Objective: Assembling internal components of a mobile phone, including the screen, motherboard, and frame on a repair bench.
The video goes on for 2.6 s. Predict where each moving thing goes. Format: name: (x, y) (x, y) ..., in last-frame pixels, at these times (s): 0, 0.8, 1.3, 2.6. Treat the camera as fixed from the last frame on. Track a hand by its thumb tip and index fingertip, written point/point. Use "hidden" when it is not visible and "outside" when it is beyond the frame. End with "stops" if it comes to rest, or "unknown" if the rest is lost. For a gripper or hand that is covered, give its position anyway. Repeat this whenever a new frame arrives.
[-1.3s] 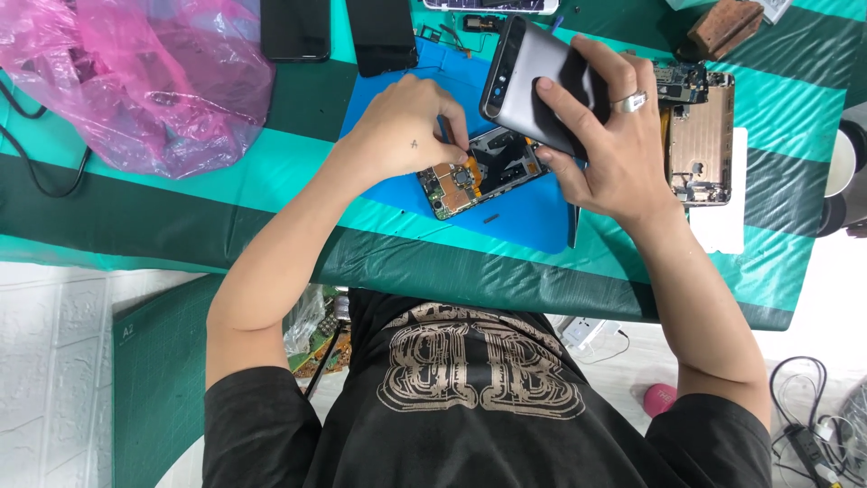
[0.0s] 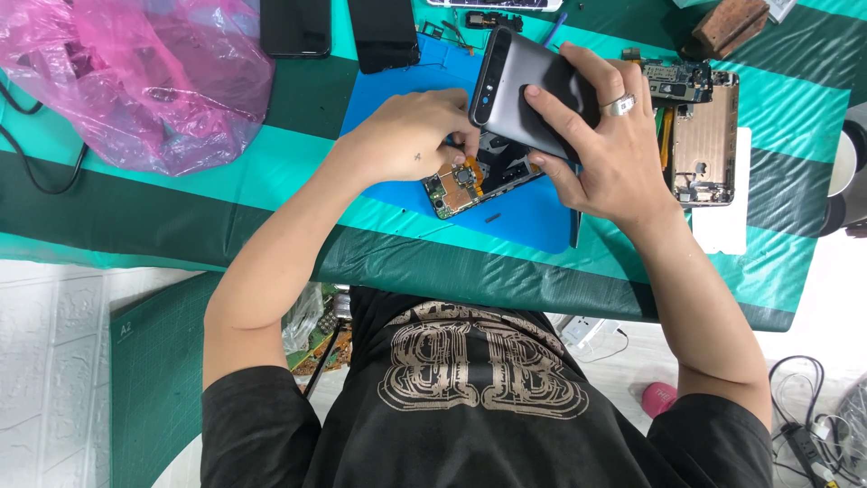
dark gray phone back cover: (535, 95) (549, 81) (544, 83) (535, 144)
right hand: (529, 161)/(529, 88) (538, 139)/(547, 74) (537, 139)/(541, 76) (537, 182)/(517, 145)

